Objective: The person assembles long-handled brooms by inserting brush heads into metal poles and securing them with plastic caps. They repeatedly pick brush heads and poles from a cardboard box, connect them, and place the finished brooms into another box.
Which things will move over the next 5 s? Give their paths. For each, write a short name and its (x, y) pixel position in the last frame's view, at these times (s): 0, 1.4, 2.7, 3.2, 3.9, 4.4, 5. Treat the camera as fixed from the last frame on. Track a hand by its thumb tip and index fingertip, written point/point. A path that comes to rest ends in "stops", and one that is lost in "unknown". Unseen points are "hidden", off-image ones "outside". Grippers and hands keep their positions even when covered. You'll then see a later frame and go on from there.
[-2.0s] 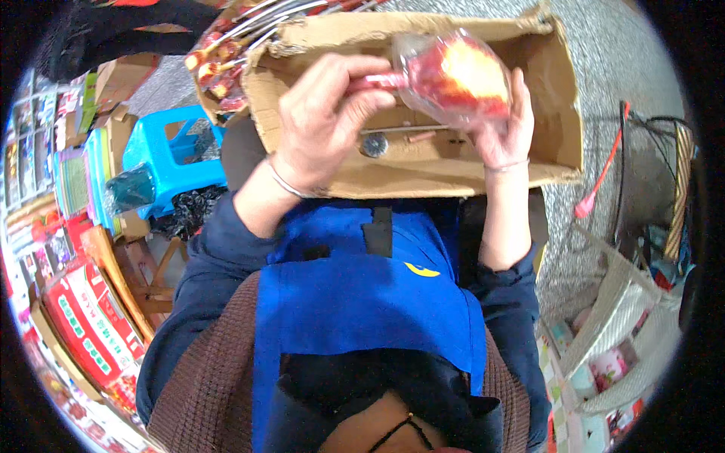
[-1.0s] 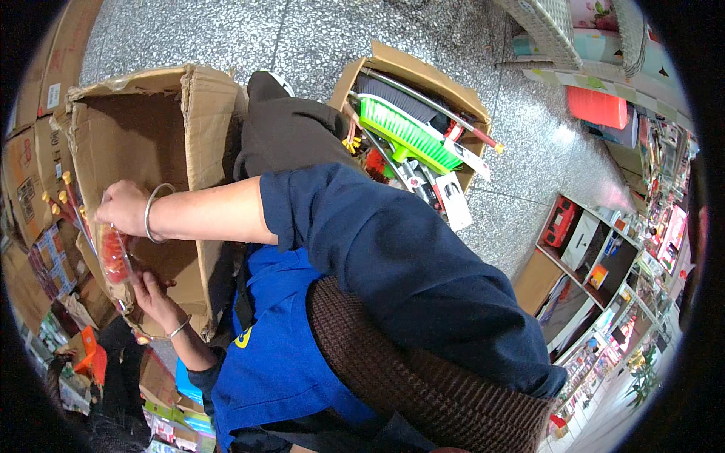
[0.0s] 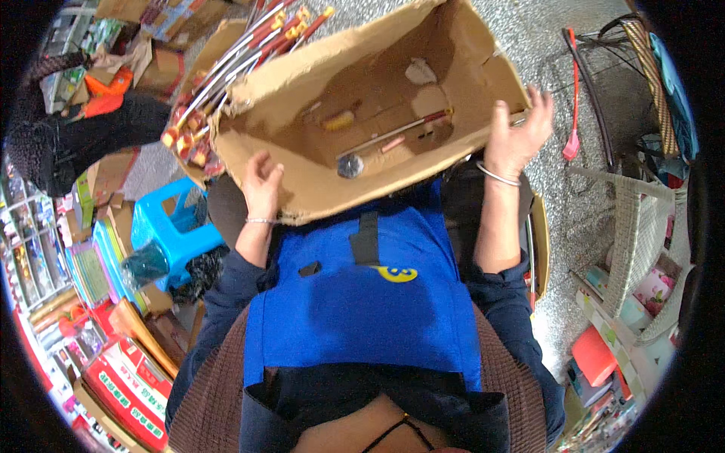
large, nearly empty cardboard box: (368, 113) (378, 88) (436, 51) stops
small cardboard box of assorted brushes: (537, 243) (537, 243) (492, 259) (489, 255) (503, 236) (519, 218) (526, 218)
white brush with black-fronted card: hidden hidden (562, 316) (562, 316) (562, 316) (562, 316) (553, 268)
left hand: (281, 167)/(260, 152) (258, 140)/(250, 122) (533, 228)/(532, 226) (415, 122)/(423, 115) (357, 150)/(364, 139) (453, 175)/(459, 166) (530, 231)/(532, 229)
right hand: (501, 106)/(533, 89) (460, 132)/(454, 134) (480, 319)/(489, 327) (443, 296)/(432, 290) (457, 264)/(456, 263) (462, 205)/(459, 201) (525, 254)/(539, 253)

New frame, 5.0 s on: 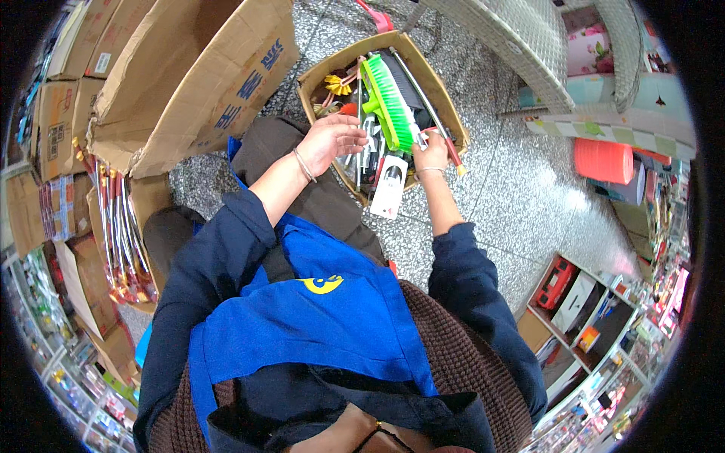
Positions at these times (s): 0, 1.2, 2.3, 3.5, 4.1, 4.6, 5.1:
green broom head: (389, 102) (337, 126) (302, 128) stops
white brush with black-fronted card: (417, 130) (405, 113) (404, 135) (393, 122) (326, 129) (328, 136) (321, 137)
white brush with white-backed card: (392, 168) (392, 168) (392, 168) (392, 168) (392, 168) (392, 168) (406, 137)
left hand: (352, 126)/(358, 123) (310, 127)/(317, 120) (330, 135)/(336, 127) (336, 132)/(342, 127) (325, 115)/(332, 111) (321, 113)/(329, 108) (318, 116)/(325, 108)
right hand: (412, 144)/(427, 130) (365, 149)/(383, 134) (395, 171)/(408, 160) (395, 164)/(390, 142) (374, 180)/(374, 162) (396, 172)/(392, 164) (390, 177)/(413, 174)

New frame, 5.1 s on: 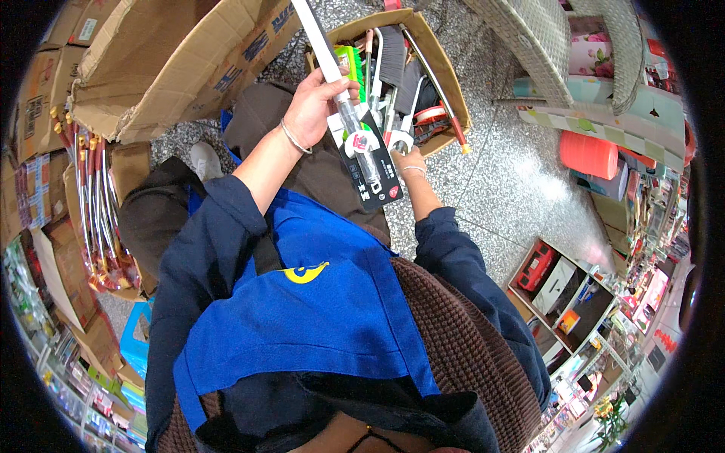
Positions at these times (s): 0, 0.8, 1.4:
white brush with black-fronted card: (343, 102) (344, 95) (339, 82)
white brush with white-backed card: (409, 113) (411, 121) (362, 69)
left hand: (344, 79)/(349, 72) (359, 88)/(356, 76) (361, 85)/(358, 71)
right hand: (391, 152)/(413, 150) (403, 172)/(397, 159) (384, 134)/(398, 115)

